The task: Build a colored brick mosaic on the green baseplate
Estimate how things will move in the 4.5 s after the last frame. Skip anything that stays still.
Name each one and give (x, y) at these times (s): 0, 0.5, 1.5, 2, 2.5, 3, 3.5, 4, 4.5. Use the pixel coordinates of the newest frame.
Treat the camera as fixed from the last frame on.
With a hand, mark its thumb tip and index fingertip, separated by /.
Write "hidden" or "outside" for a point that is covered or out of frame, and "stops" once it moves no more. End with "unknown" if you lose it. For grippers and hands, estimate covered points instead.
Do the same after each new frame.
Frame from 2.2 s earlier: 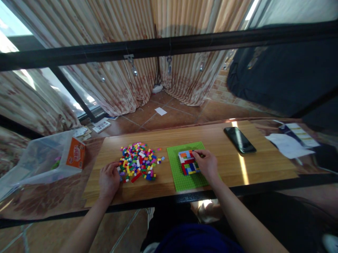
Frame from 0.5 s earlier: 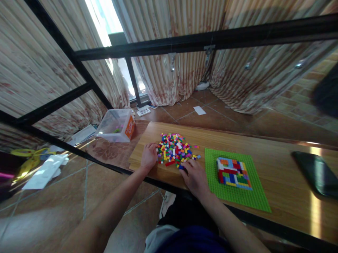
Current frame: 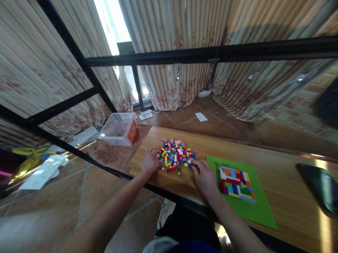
long red brick: hidden hidden hidden (190, 161) (192, 159) (188, 154) (188, 159) (190, 156) (191, 156)
right hand: (194, 165)/(190, 164) (179, 152)/(179, 152) (181, 166)/(182, 158) (185, 158)/(182, 158) (188, 156)/(187, 159) (185, 154)/(182, 152) (187, 154)/(185, 155) (184, 154)/(184, 159) (186, 154)/(187, 153)

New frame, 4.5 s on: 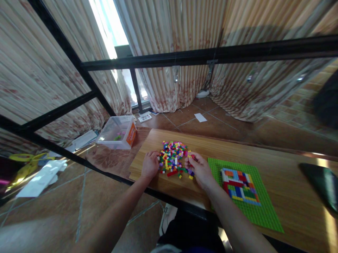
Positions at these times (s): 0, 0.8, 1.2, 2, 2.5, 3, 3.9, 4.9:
long red brick: (192, 159) (190, 158) (189, 160) (188, 158) (191, 157) (238, 178) (262, 180) (252, 181)
right hand: (187, 157)/(188, 156) (183, 153)/(182, 158) (186, 161)/(183, 155) (181, 157)/(180, 155) (189, 155)/(183, 153) (236, 181)/(231, 172) (255, 179)/(252, 174) (251, 182)/(246, 175)

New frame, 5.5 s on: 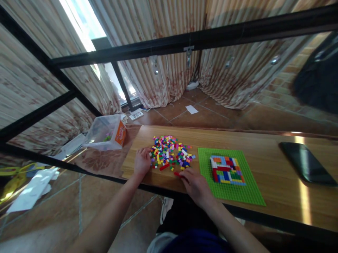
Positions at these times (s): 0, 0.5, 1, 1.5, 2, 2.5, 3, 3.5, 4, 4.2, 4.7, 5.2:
small blue brick: (189, 160) (189, 160) (190, 160) (190, 161) (190, 162) (190, 161) (189, 162) (192, 159) (186, 156) (190, 155) (239, 160) (240, 161)
right hand: (183, 177)/(179, 178) (191, 164)/(186, 161) (189, 161)/(187, 161) (189, 162)/(187, 161) (189, 162)/(187, 161) (189, 161)/(188, 159) (188, 163)/(186, 159) (189, 160)/(187, 157) (185, 157)/(182, 155) (188, 156)/(185, 154) (238, 161)/(235, 157) (240, 160)/(236, 159)

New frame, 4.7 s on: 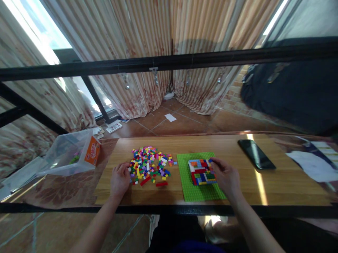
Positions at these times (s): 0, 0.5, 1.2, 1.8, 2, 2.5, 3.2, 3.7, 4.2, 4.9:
long red brick: (162, 183) (162, 183) (162, 183) (162, 183) (162, 183) (162, 183) (162, 183) (160, 185) (207, 172) (212, 162)
small blue brick: (211, 162) (213, 162) (200, 166) (200, 163) (202, 161) hidden hidden hidden hidden hidden
right hand: (211, 163)/(208, 160) (213, 162)/(209, 161) (201, 166)/(197, 166) (201, 164)/(197, 163) (201, 162)/(200, 158) (196, 161)/(198, 157) (194, 162)/(194, 159) (162, 186)/(160, 188) (204, 171)/(201, 170) (213, 161)/(211, 162)

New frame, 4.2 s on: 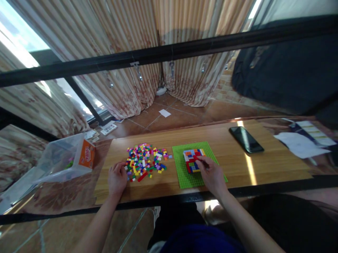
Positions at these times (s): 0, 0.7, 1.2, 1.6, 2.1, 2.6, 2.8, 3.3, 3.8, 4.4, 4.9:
long red brick: (200, 162) (205, 152) (202, 153) stops
right hand: (196, 162)/(195, 160) (205, 151)/(204, 152) (202, 153)/(201, 153) (202, 153)/(200, 152) (203, 149)/(201, 149) (201, 150)/(200, 150) (200, 151)/(199, 151) (202, 149)/(199, 151) (199, 147)/(198, 149) (195, 149)/(193, 149) (169, 158)/(170, 159)

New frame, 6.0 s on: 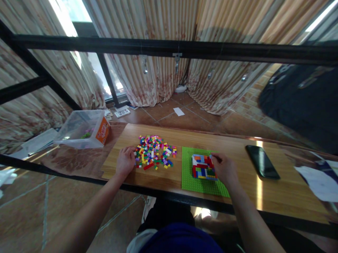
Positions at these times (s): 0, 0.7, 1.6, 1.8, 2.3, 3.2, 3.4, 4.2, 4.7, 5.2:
dark blue brick: (170, 162) (170, 162) (170, 162) (170, 162) (170, 162) (170, 162) (170, 162) (169, 158) (183, 159) (218, 161)
right hand: (213, 157)/(210, 155) (210, 157)/(207, 157) (210, 157)/(207, 156) (210, 157)/(207, 156) (211, 157)/(207, 156) (208, 157)/(205, 155) (186, 162)/(182, 161) (169, 159)/(169, 158) (183, 158)/(180, 159) (217, 161)/(215, 158)

